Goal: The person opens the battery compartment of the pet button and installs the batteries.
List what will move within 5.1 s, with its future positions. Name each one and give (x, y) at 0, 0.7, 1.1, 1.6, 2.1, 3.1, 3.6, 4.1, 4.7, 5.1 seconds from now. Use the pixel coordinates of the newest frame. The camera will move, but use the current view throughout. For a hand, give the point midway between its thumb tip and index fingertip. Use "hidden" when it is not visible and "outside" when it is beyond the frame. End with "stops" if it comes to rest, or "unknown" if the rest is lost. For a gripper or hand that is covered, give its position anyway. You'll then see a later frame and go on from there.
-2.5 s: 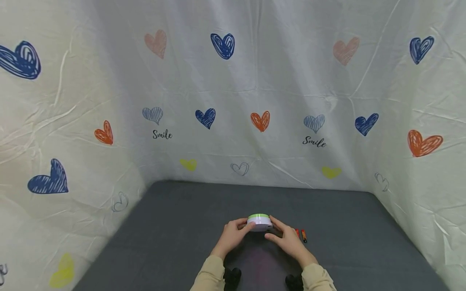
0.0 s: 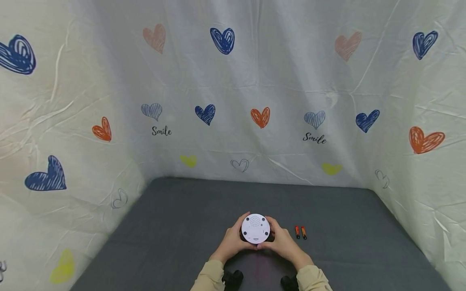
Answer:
right hand: (246, 227) (247, 228) (241, 234) (242, 235) (243, 237) (245, 235) stops

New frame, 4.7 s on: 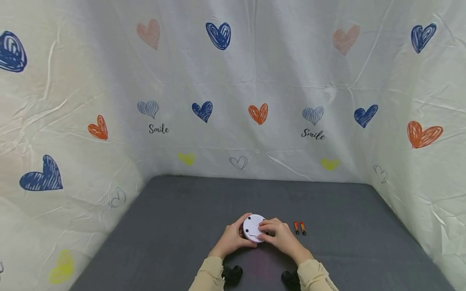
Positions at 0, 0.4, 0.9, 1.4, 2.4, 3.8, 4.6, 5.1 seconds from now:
white battery cover: (254, 233) (254, 233) (254, 232) (260, 224) (328, 228) hidden (336, 233) (336, 233)
right hand: (244, 230) (243, 230) (242, 231) (250, 224) (314, 225) (300, 221) (286, 222) (285, 222)

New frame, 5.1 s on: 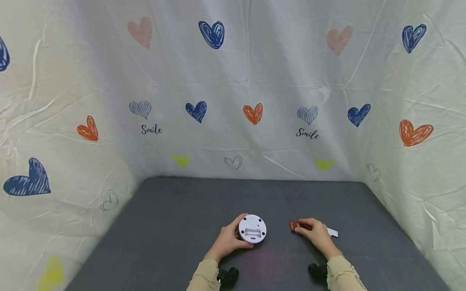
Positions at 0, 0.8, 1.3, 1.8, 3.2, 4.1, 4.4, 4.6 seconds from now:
orange and black battery: (298, 226) (298, 224) (285, 220) (265, 224) (252, 231) stops
right hand: (281, 222) (283, 222) (271, 219) (251, 221) (239, 227) (246, 227) stops

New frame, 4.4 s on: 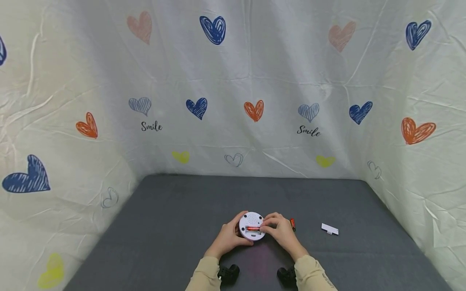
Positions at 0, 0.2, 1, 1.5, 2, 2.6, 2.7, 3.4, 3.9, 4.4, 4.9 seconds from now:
orange and black battery: (293, 224) (293, 224) (293, 224) (293, 224) (293, 224) (293, 222) (293, 222) (292, 221) (293, 221) (293, 219) (276, 217)
right hand: (246, 225) (246, 225) (245, 225) (245, 225) (246, 224) (266, 216) (268, 217) (275, 218) (277, 220) (275, 216) (261, 211)

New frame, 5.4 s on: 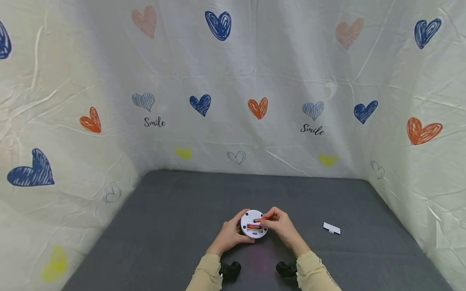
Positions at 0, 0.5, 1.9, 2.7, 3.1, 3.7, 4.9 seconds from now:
orange and black battery: (260, 220) (249, 227) (251, 229) (251, 228) (251, 228) (251, 227) (257, 230)
right hand: (248, 217) (237, 224) (234, 225) (235, 226) (235, 226) (237, 226) (276, 218)

